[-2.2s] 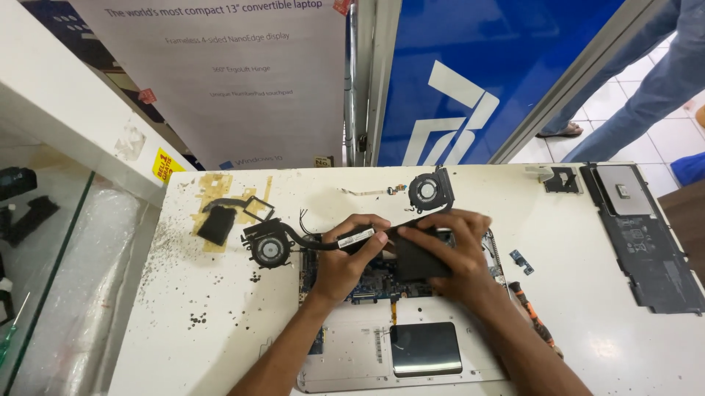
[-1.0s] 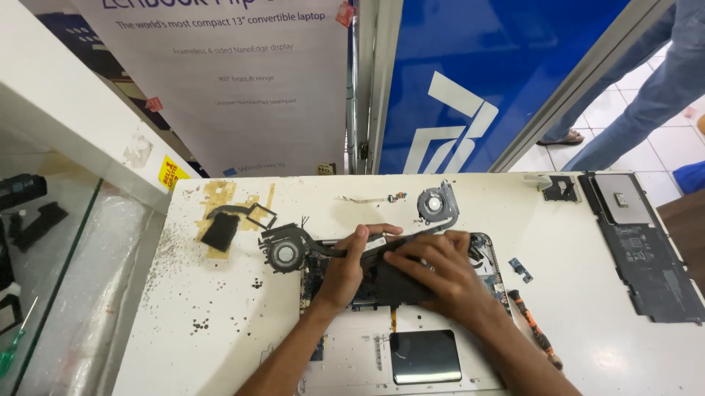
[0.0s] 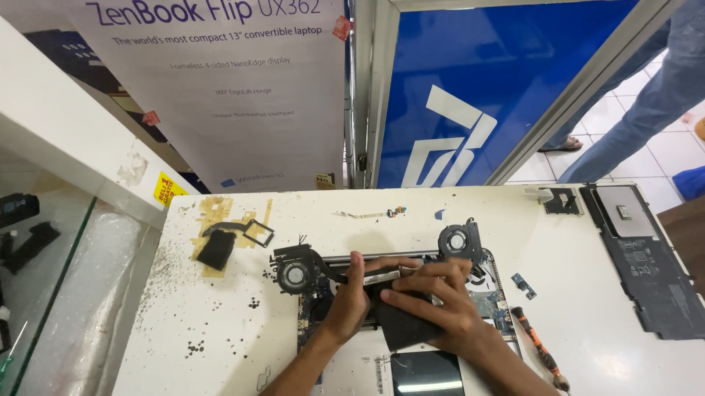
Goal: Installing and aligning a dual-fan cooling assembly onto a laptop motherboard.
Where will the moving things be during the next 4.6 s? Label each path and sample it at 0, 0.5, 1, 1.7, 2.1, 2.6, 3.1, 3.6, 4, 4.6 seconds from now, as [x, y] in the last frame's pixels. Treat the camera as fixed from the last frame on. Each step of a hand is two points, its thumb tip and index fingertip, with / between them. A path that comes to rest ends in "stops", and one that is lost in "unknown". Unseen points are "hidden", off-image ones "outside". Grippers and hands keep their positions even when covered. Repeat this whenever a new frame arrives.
black dual-fan cooling assembly with heat pipe: [380, 279] [382, 282] [382, 281] [382, 281] [382, 284] [384, 283] [391, 277] [393, 275] [393, 274] [401, 271]
black foam pad: [405, 322] [407, 324] [403, 327] [407, 324] [411, 323] [416, 301] [377, 319] [343, 305] [333, 291] [328, 274]
left hand: [354, 252]/[417, 268] [355, 255]/[420, 262] [355, 253]/[421, 263] [345, 260]/[420, 263] [344, 299]/[417, 264] [415, 336]/[421, 279] [410, 313]/[413, 295] [399, 302]/[400, 309] [404, 290]/[399, 303] [373, 245]/[373, 248]
right hand: [388, 318]/[388, 292] [390, 326]/[387, 293] [387, 319]/[384, 298] [387, 323]/[387, 296] [398, 319]/[394, 299] [397, 291]/[388, 280] [364, 304]/[354, 300] [331, 312]/[319, 294] [336, 289]/[311, 284] [326, 274]/[303, 270]

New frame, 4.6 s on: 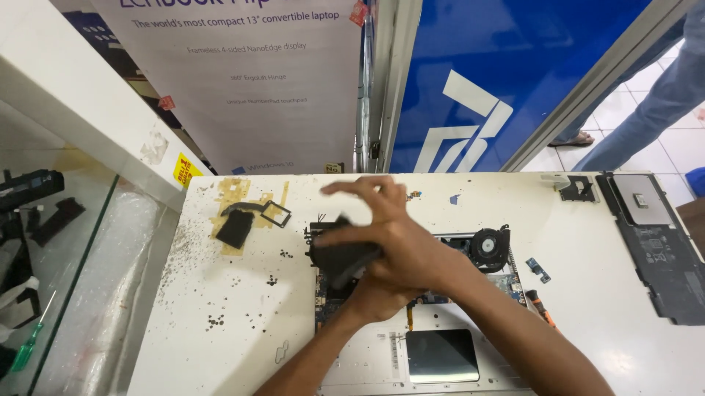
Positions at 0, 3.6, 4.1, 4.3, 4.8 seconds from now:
black dual-fan cooling assembly with heat pipe: [410, 260] [387, 246] [387, 247] [383, 252] [404, 279]
black foam pad: [345, 253] hidden hidden hidden [537, 112]
left hand: [382, 234]/[383, 237] [410, 244]/[416, 240] [411, 249]/[416, 243] [410, 254]/[415, 247] [434, 284]/[442, 275]

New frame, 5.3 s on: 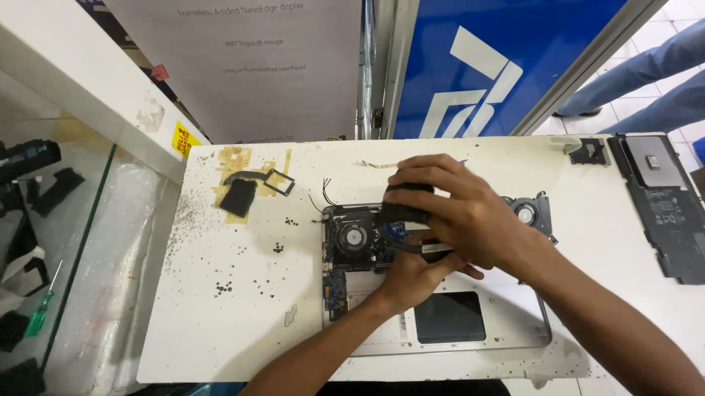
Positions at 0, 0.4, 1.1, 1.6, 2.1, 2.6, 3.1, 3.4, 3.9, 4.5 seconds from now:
black dual-fan cooling assembly with heat pipe: [436, 249] [438, 244] [412, 242] [398, 257] [375, 209] [369, 201] [364, 203] [366, 197] [365, 202] [370, 205]
black foam pad: [408, 204] [363, 245] [505, 164] [464, 193] [487, 227] [477, 245] [474, 246] [493, 210] [503, 201] [476, 206]
left hand: [474, 258]/[477, 242] [479, 260]/[480, 237] [417, 223]/[414, 237] [401, 198]/[416, 269] [372, 180]/[398, 229] [407, 197]/[407, 175] [406, 186]/[429, 213] [404, 185]/[430, 204] [403, 187]/[430, 218] [410, 192]/[433, 225]
right hand: [405, 221]/[386, 207] [378, 228]/[345, 242] [508, 171]/[495, 166] [443, 171]/[441, 178] [476, 211]/[474, 206] [463, 231]/[462, 220] [459, 231]/[465, 227] [503, 204]/[485, 193] [524, 211]/[509, 222] [486, 218]/[479, 212]

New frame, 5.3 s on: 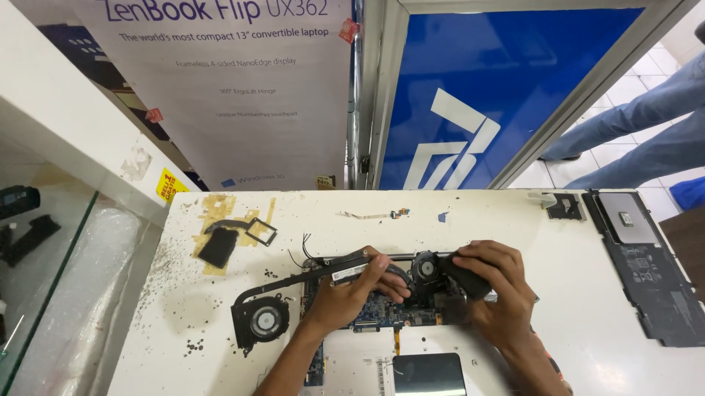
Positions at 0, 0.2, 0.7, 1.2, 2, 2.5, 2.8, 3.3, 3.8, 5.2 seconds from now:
black foam pad: [467, 276] [447, 290] [447, 268] [458, 265] [495, 260] [459, 274] [463, 272] [457, 274] [446, 282] [466, 273]
left hand: [386, 260]/[405, 288] [388, 260]/[405, 287] [388, 265]/[402, 277] [391, 265]/[404, 278] [378, 260]/[396, 270] [381, 262]/[395, 272] [381, 259]/[396, 270] [383, 257]/[397, 267] [392, 263]/[405, 276] [388, 261]/[403, 274]
right hand: [462, 276]/[454, 261] [434, 291]/[437, 272] [452, 263]/[435, 256] [456, 257]/[445, 256] [487, 251]/[478, 255] [449, 269]/[441, 266] [452, 265]/[443, 263] [446, 268]/[436, 265] [441, 274]/[431, 273] [441, 280]/[434, 277]

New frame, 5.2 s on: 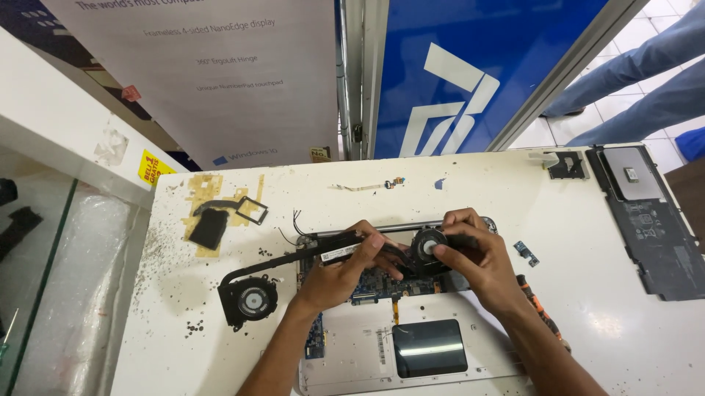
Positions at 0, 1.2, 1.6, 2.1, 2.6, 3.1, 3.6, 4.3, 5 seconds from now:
black dual-fan cooling assembly with heat pipe: [337, 251] [342, 251] [342, 253] [344, 254] [344, 254] [343, 254] [338, 251] [322, 245] [332, 249]
black foam pad: [463, 244] [466, 251] [464, 253] [463, 255] [462, 257] [461, 256] [453, 258] [436, 257] [432, 265]
left hand: [380, 237]/[397, 249] [382, 240]/[401, 252] [384, 246]/[402, 258] [388, 248]/[405, 261] [390, 246]/[407, 260] [387, 246]/[405, 258] [398, 247]/[413, 249] [377, 232]/[395, 233] [388, 240]/[407, 239]
right hand: [436, 252]/[430, 249] [440, 253]/[446, 252] [436, 257]/[446, 256] [434, 261]/[446, 258] [435, 262]/[446, 260] [433, 261]/[444, 261] [421, 257]/[429, 254] [438, 264]/[433, 250] [418, 275]/[417, 257]

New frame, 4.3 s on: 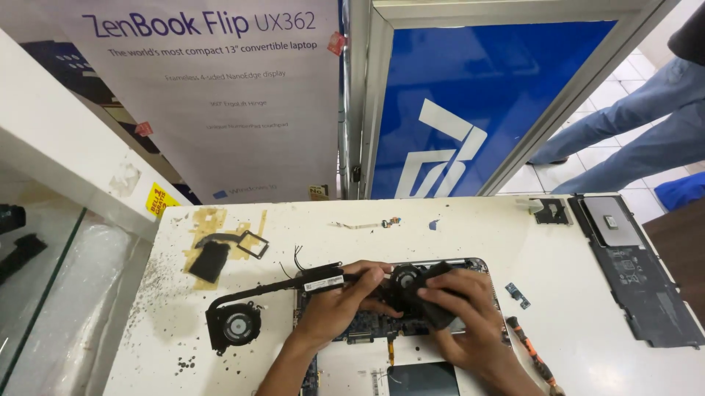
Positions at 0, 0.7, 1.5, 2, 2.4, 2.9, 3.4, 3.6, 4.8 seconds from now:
black dual-fan cooling assembly with heat pipe: [324, 282] [333, 286] [335, 287] [334, 286] [332, 282] [341, 286] [342, 281] [341, 281] [349, 282]
black foam pad: [433, 296] [429, 304] [425, 301] [446, 283] [445, 287] [461, 285] [462, 284] [474, 273] [452, 292]
left hand: [376, 271]/[394, 272] [387, 279]/[404, 278] [387, 274]/[403, 272] [380, 270]/[405, 277] [372, 265]/[401, 283] [374, 270]/[362, 316] [354, 263]/[356, 316] [356, 262]/[354, 322] [364, 267]/[361, 321]
right hand: [434, 303]/[429, 290] [415, 314]/[415, 296] [424, 308]/[415, 288] [451, 288]/[435, 273] [419, 291]/[414, 280] [434, 289]/[426, 283] [436, 285]/[428, 281] [445, 273]/[452, 253] [447, 293]/[443, 284]

